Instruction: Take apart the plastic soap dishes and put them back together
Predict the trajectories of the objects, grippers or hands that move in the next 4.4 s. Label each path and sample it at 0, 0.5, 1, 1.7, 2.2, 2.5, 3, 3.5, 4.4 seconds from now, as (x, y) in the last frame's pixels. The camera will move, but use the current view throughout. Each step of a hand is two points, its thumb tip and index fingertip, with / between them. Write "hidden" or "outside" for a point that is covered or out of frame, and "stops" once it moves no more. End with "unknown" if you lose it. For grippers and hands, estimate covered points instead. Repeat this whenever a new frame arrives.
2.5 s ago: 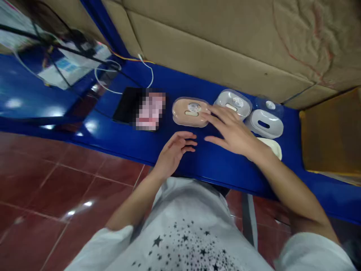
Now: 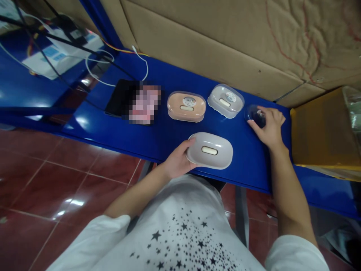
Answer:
peach slotted soap tray: (186, 107) (186, 107) (186, 107) (186, 107) (186, 107) (182, 109) (188, 132) (182, 132) (181, 116)
gray slotted soap tray: (209, 151) (209, 150) (207, 151) (224, 143) (261, 131) stops
clear lid with sticker: (187, 103) (187, 103) (187, 103) (187, 103) (187, 103) (183, 105) (184, 102) (190, 93) (190, 93)
clear lid with sticker: (257, 116) (239, 134) (212, 150) (226, 141) (262, 128) stops
cream soap dish base: (186, 108) (186, 108) (186, 108) (186, 108) (186, 108) (186, 111) (188, 133) (186, 134) (179, 151)
cream soap dish base: (209, 151) (210, 150) (208, 151) (225, 144) (244, 137) (256, 133) stops
left hand: (196, 139)/(206, 139) (197, 139)/(210, 141) (195, 145)/(213, 144) (200, 140)/(203, 131) (181, 136)/(190, 129) (168, 125)/(187, 124) (168, 126)/(184, 123) (166, 127)/(183, 124) (183, 166)/(181, 153)
right hand: (248, 121)/(256, 108) (226, 148)/(230, 120) (198, 170)/(202, 142) (220, 156)/(218, 134) (207, 130)/(202, 103) (187, 123)/(182, 94) (184, 114)/(185, 92) (180, 142)/(183, 134) (183, 131)/(181, 120)

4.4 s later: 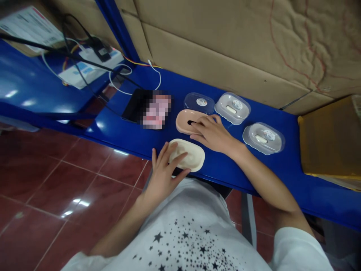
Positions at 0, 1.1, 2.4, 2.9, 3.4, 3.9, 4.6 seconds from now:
gray slotted soap tray: (232, 109) (203, 155) (219, 145) (225, 130) (228, 130) stops
gray slotted soap tray: (263, 139) (263, 139) (263, 139) (263, 139) (263, 139) (265, 139) (237, 168)
clear lid with sticker: (234, 105) (219, 123) (233, 111) stops
clear lid with sticker: (265, 136) (265, 136) (265, 136) (265, 136) (265, 136) (267, 137) (237, 164)
cream soap dish base: (187, 155) (193, 142) stops
cream soap dish base: (231, 111) (203, 156) (217, 169) (226, 176) (223, 164) (231, 158) (231, 158)
cream soap dish base: (261, 140) (261, 140) (261, 140) (261, 140) (261, 140) (261, 139) (231, 167)
left hand: (190, 169)/(189, 156) (177, 139)/(200, 137) (206, 163)/(214, 151) (212, 156)/(226, 161) (214, 163)/(228, 164) (214, 177)/(223, 174) (210, 157)/(238, 157)
right hand: (190, 136)/(188, 125) (213, 143)/(206, 109) (235, 154)/(224, 151) (228, 139)/(222, 130) (226, 181)/(208, 174) (249, 151)/(252, 132) (234, 193)/(228, 149)

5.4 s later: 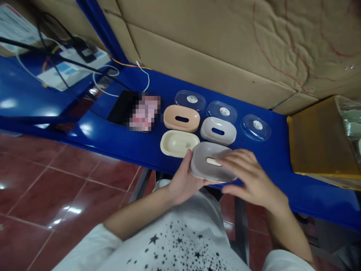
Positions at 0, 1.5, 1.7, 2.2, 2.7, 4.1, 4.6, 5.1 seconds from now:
peach slotted soap tray: (182, 118) (182, 118) (182, 118) (182, 118) (182, 118) (178, 139) (177, 138) (176, 129)
gray slotted soap tray: (213, 162) (247, 143) stops
clear lid with sticker: (190, 101) (190, 101) (190, 101) (190, 101) (190, 101) (187, 100) (176, 135) (176, 126)
cream soap dish base: (179, 144) (179, 144) (179, 144) (180, 147) (167, 152) (177, 140) (177, 139) (178, 130)
cream soap dish base: (213, 162) (256, 173) (256, 173) (243, 176) stops
left hand: (190, 148)/(217, 151) (199, 169)/(207, 171) (184, 165)/(191, 168) (171, 147)/(168, 136) (169, 152)/(172, 141) (159, 133)/(174, 129) (158, 132)/(177, 128) (156, 132)/(178, 127)
right hand: (223, 186)/(217, 159) (253, 187)/(251, 177) (250, 185)/(250, 174) (194, 165)/(190, 156) (178, 163)/(175, 156) (187, 114)/(186, 90) (183, 154)/(171, 128) (181, 148)/(169, 122)

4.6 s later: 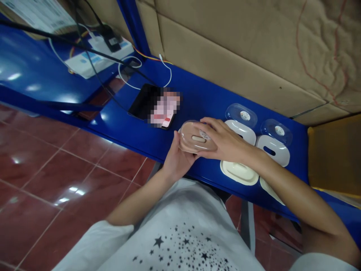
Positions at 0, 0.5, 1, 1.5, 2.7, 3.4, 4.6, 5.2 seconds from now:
peach slotted soap tray: (196, 138) (197, 128) (201, 108) stops
gray slotted soap tray: (240, 133) (240, 133) (240, 133) (240, 133) (209, 159) (210, 158) (226, 128) (234, 125)
clear lid with sticker: (198, 135) (198, 125) (202, 104) stops
clear lid with sticker: (241, 116) (241, 116) (241, 116) (241, 116) (240, 114) (213, 156) (227, 125) (236, 122)
cream soap dish base: (197, 139) (199, 130) (201, 109) stops
cream soap dish base: (239, 171) (239, 171) (239, 171) (213, 167) (209, 160) (210, 159) (226, 130) (233, 126)
cream soap dish base: (270, 190) (270, 190) (270, 190) (270, 190) (270, 190) (270, 190) (270, 190) (280, 184)
left hand: (178, 129)/(198, 127) (176, 128)/(197, 126) (186, 132)/(201, 131) (199, 148)/(215, 150) (196, 144)/(208, 143) (194, 142)/(209, 140) (208, 156)/(206, 138) (211, 161)/(219, 149)
right hand: (200, 154)/(192, 127) (199, 148)/(190, 121) (212, 139)/(205, 118) (212, 186)/(198, 171) (234, 133)/(235, 114) (216, 178)/(214, 144) (224, 140)/(229, 115) (261, 190)/(262, 177)

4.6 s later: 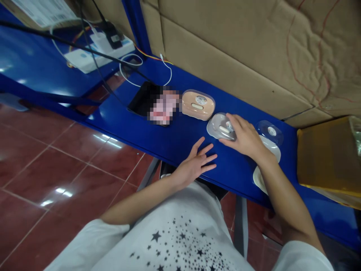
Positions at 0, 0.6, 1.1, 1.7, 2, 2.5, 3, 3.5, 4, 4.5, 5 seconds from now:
gray slotted soap tray: (222, 128) (230, 124) stops
gray slotted soap tray: (271, 150) (271, 150) (271, 150) (220, 154) (220, 152) (223, 158) (222, 160) (226, 157) (225, 161) stops
clear lid with sticker: (224, 125) (232, 121) stops
clear lid with sticker: (270, 132) (270, 132) (270, 132) (270, 132) (270, 132) (270, 132) (267, 133) (261, 147) (226, 161) stops
cream soap dish base: (223, 129) (229, 125) stops
cream soap dish base: (260, 179) (270, 180) (214, 159) (219, 156) (217, 154) (220, 159) (222, 161) (224, 158) (225, 160) (225, 162) (226, 163)
left hand: (206, 153)/(204, 137) (209, 157)/(215, 147) (201, 144)/(215, 145) (207, 140)/(220, 147) (209, 140)/(221, 146) (212, 146)/(222, 153) (211, 148)/(222, 152) (210, 143)/(221, 145) (214, 143)/(226, 150) (215, 143)/(230, 150) (213, 144)/(226, 152)
right hand: (220, 139)/(226, 116) (254, 186)/(256, 174) (235, 161)/(240, 143) (210, 171)/(208, 151) (213, 168)/(209, 150) (215, 173)/(210, 157) (251, 146)/(261, 127) (251, 151)/(257, 133) (216, 177)/(220, 153) (219, 175)/(219, 147) (217, 177)/(218, 148)

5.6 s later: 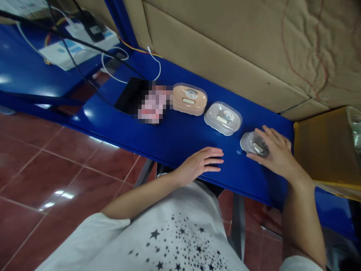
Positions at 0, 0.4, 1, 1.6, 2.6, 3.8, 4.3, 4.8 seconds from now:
peach slotted soap tray: (190, 100) (190, 100) (190, 100) (190, 100) (190, 100) (185, 122) (186, 119) hidden
gray slotted soap tray: (223, 119) (221, 117) (214, 152) (211, 148) (237, 122) stops
gray slotted soap tray: (255, 145) (269, 144) stops
clear lid with sticker: (191, 96) (191, 96) (191, 96) (191, 96) (191, 96) (201, 100) (206, 99) (206, 99)
clear lid with sticker: (225, 116) (223, 114) (224, 115) (241, 108) stops
clear lid with sticker: (257, 142) (271, 141) stops
cream soap dish base: (189, 102) (189, 102) (189, 102) (189, 102) (189, 102) (185, 123) (184, 130) (173, 145)
cream soap dish base: (222, 120) (221, 119) (213, 152) (208, 150) (216, 154) stops
left hand: (215, 149)/(222, 151) (201, 138)/(216, 142) (195, 137)/(209, 136) (191, 136)/(207, 137) (218, 169)/(218, 146) (176, 123)/(186, 120) (179, 129)/(184, 122) (166, 155)/(171, 162)
right hand: (247, 154)/(254, 129) (219, 132)/(224, 103) (220, 127)/(223, 106) (209, 167)/(204, 152) (201, 123)/(192, 98) (191, 113)/(189, 105) (188, 124)/(184, 125) unknown

